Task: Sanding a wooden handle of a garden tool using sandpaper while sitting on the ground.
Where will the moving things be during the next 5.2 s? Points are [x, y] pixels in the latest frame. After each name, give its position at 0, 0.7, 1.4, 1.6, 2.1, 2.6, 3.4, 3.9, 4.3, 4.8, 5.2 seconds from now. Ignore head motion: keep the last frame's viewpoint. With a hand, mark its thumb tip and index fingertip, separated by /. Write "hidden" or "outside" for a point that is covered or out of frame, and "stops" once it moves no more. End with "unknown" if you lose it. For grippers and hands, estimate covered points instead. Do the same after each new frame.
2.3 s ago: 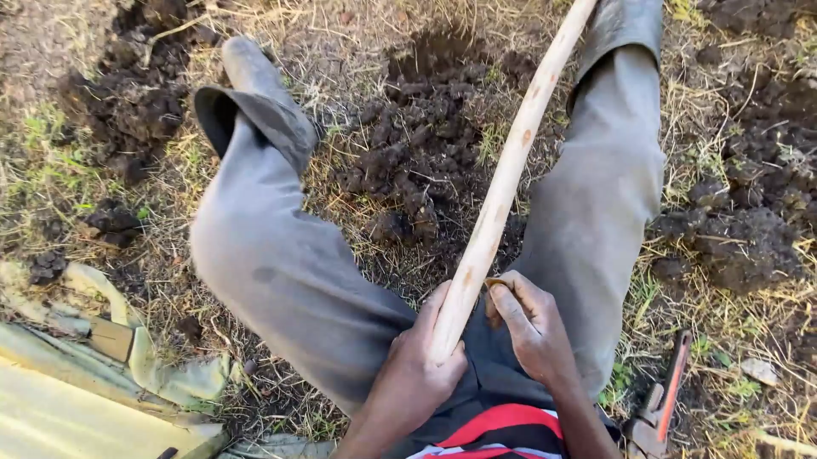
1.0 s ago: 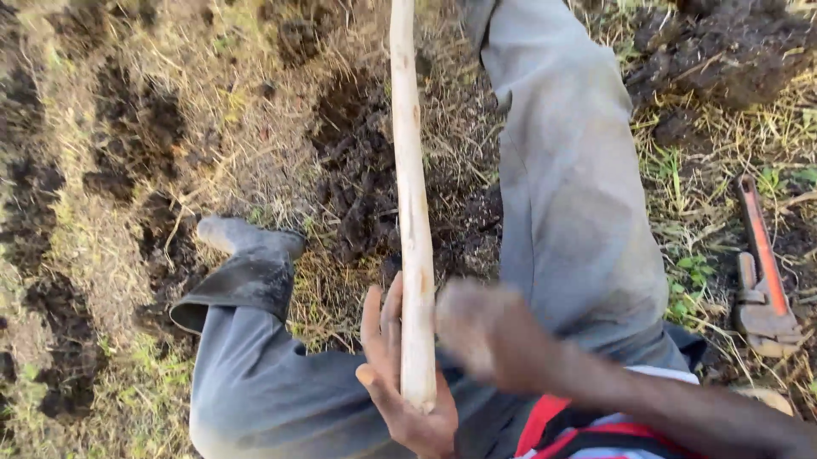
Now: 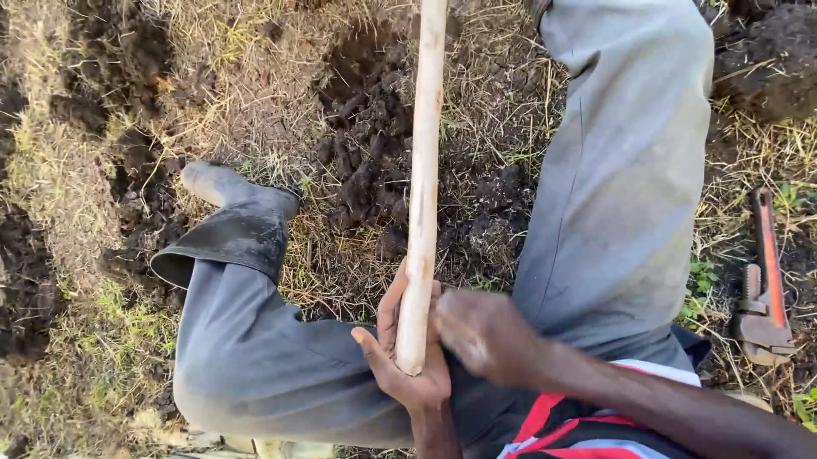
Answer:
left hand: [352, 337]/[407, 280] [345, 340]/[404, 269] [335, 343]/[382, 265] [353, 335]/[398, 268] [357, 328]/[408, 268] [358, 332]/[406, 270] [357, 325]/[410, 267] [342, 321]/[396, 253] [350, 316]/[404, 255] [349, 326]/[404, 264] [349, 319]/[403, 261]
right hand: [442, 331]/[453, 333] [439, 353]/[437, 345] [434, 359]/[439, 354] [441, 342]/[443, 343] [443, 316]/[444, 314] [439, 352]/[445, 349] [451, 275]/[456, 275] [429, 317]/[436, 315] [436, 298]/[433, 290] [438, 251]/[427, 236] [438, 280]/[432, 269]

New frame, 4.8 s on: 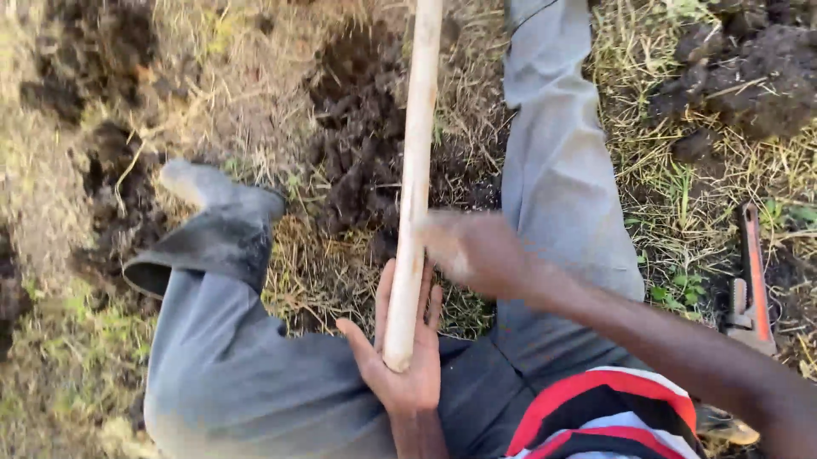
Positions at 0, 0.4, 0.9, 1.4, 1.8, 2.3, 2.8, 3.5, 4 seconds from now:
small brown piece of sandpaper: hidden hidden hidden hidden hidden hidden hidden [413, 280] [432, 214]
left hand: [338, 325]/[396, 263] [338, 318]/[395, 260] [340, 318]/[397, 259] [342, 322]/[393, 261] [346, 308]/[400, 253] [348, 328]/[402, 273] [346, 310]/[397, 258] [343, 313]/[396, 260] [351, 318]/[406, 269]
right hand: [432, 251]/[421, 235] [430, 281]/[424, 269] [435, 228]/[425, 212] [422, 249]/[418, 242] [430, 260]/[426, 251] [436, 215]/[425, 203] [429, 300]/[432, 288] [425, 293]/[432, 282] [449, 230]/[449, 219]

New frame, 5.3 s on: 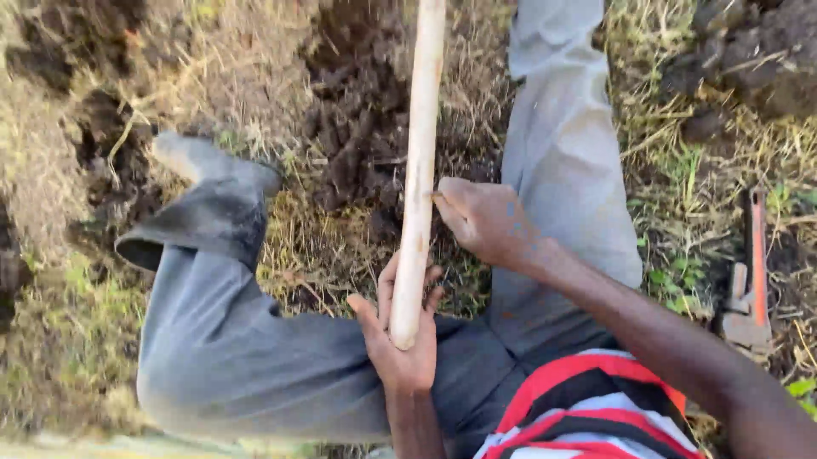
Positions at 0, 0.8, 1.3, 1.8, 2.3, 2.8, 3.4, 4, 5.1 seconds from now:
long pale wooden handle: [420, 175] [399, 171] [414, 183] [406, 174] [411, 178] [400, 170] [413, 165] [405, 178] [391, 168]
small brown piece of sandpaper: [434, 194] [408, 259] [430, 244] [422, 269] [413, 296] [404, 325] hidden hidden hidden
left hand: [351, 302]/[406, 254] [335, 310]/[392, 256] [336, 306]/[401, 250] [335, 315]/[397, 251] [332, 306]/[395, 241] [329, 311]/[387, 243] [339, 300]/[400, 242] [337, 305]/[393, 245] [347, 305]/[393, 248]
right hand: [439, 202]/[455, 205] [419, 273]/[424, 269] [439, 255]/[448, 252] [428, 276]/[436, 278] [426, 294]/[423, 290] [419, 333]/[423, 322] [427, 297]/[438, 295] [411, 237]/[441, 241] [417, 277]/[422, 272]

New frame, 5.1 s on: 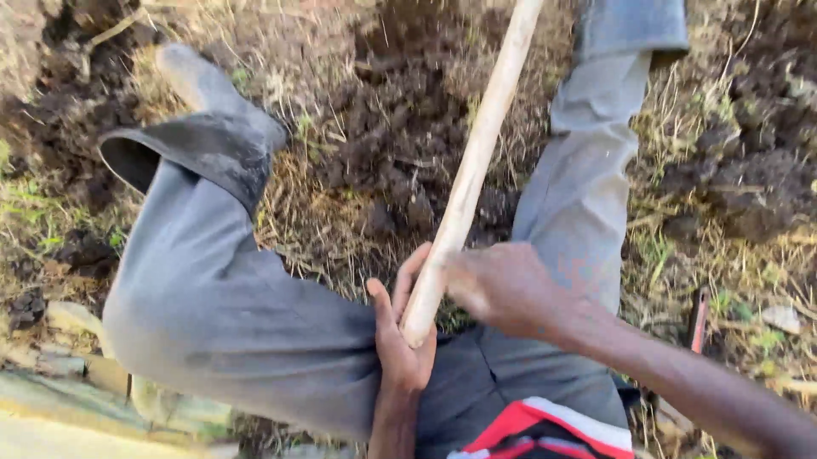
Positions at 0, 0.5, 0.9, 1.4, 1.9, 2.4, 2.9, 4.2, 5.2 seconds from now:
long pale wooden handle: [472, 173] [470, 180] [479, 180] [467, 181] [478, 181] [460, 193] [483, 180] [514, 191] [477, 208]
small brown piece of sandpaper: hidden hidden [474, 198] [479, 189] [485, 180] [489, 181] [494, 182] [550, 210] hidden
left hand: [370, 287]/[430, 249] [374, 280]/[432, 243] [371, 284]/[435, 249] [370, 273]/[431, 236] [381, 291]/[435, 257] [374, 274]/[430, 242] [400, 276]/[441, 253] [485, 342]/[499, 315] [374, 306]/[442, 271]
right hand: [453, 288]/[455, 285] [478, 222]/[483, 215] [471, 205]/[498, 216] [460, 266]/[465, 258] [495, 193]/[513, 198] [469, 252]/[474, 245] [501, 192]/[513, 197] [550, 229]/[542, 210] [462, 344]/[459, 316]

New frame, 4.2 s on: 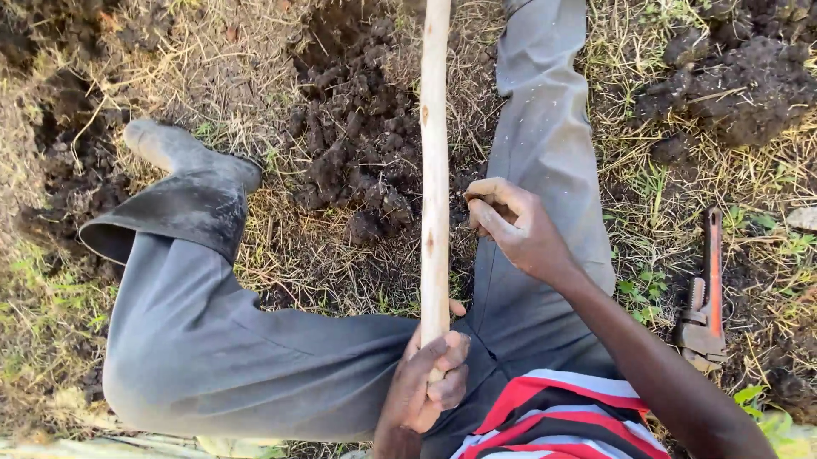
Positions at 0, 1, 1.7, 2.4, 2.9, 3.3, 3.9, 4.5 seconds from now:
long pale wooden handle: [435, 189] [408, 215] [399, 216] [405, 223] [403, 226] [406, 226] [404, 216] [405, 216]
small brown piece of sandpaper: [474, 196] hidden hidden [423, 283] [429, 360] [428, 360] hidden hidden
left hand: [448, 339]/[459, 308] [343, 335]/[398, 282] [338, 337]/[384, 288] [348, 342]/[391, 296] [346, 335]/[388, 288] [343, 328]/[387, 280] [344, 333]/[387, 285] [338, 326]/[385, 283]
right hand: [479, 214]/[468, 198] [439, 344]/[428, 319] [433, 286]/[436, 271] [436, 296]/[436, 281] [437, 371]/[443, 361] [439, 373]/[433, 355] [434, 354]/[440, 345] [456, 336]/[455, 311]

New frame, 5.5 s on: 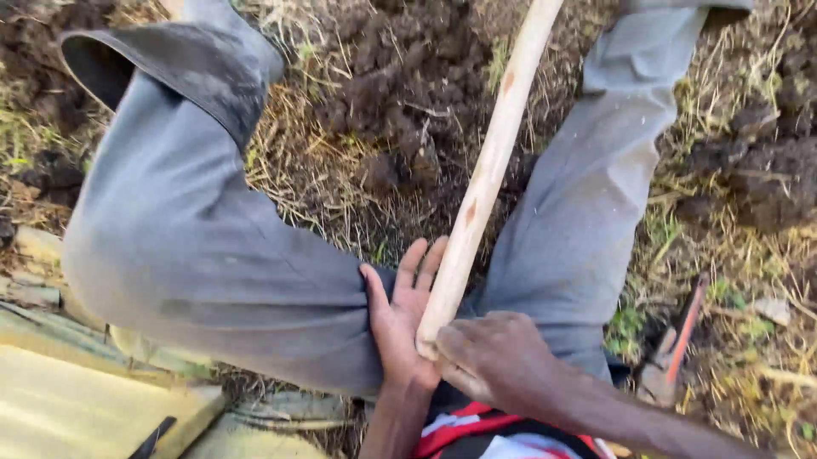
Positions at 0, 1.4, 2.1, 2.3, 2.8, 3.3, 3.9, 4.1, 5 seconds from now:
long pale wooden handle: [486, 176] [475, 195] [486, 185] [481, 187] [485, 187] [480, 180] [485, 188] [478, 189] [475, 187]
small brown piece of sandpaper: [433, 344] hidden [477, 230] [439, 318] [480, 222] [451, 294] [476, 234] hidden hidden
right hand: [444, 367]/[449, 350] [452, 312]/[465, 307] [475, 268]/[481, 253] [453, 338]/[467, 331] [488, 239]/[494, 230] [450, 315]/[469, 313] [469, 266]/[485, 264] [471, 286]/[493, 282] [459, 298]/[467, 288]

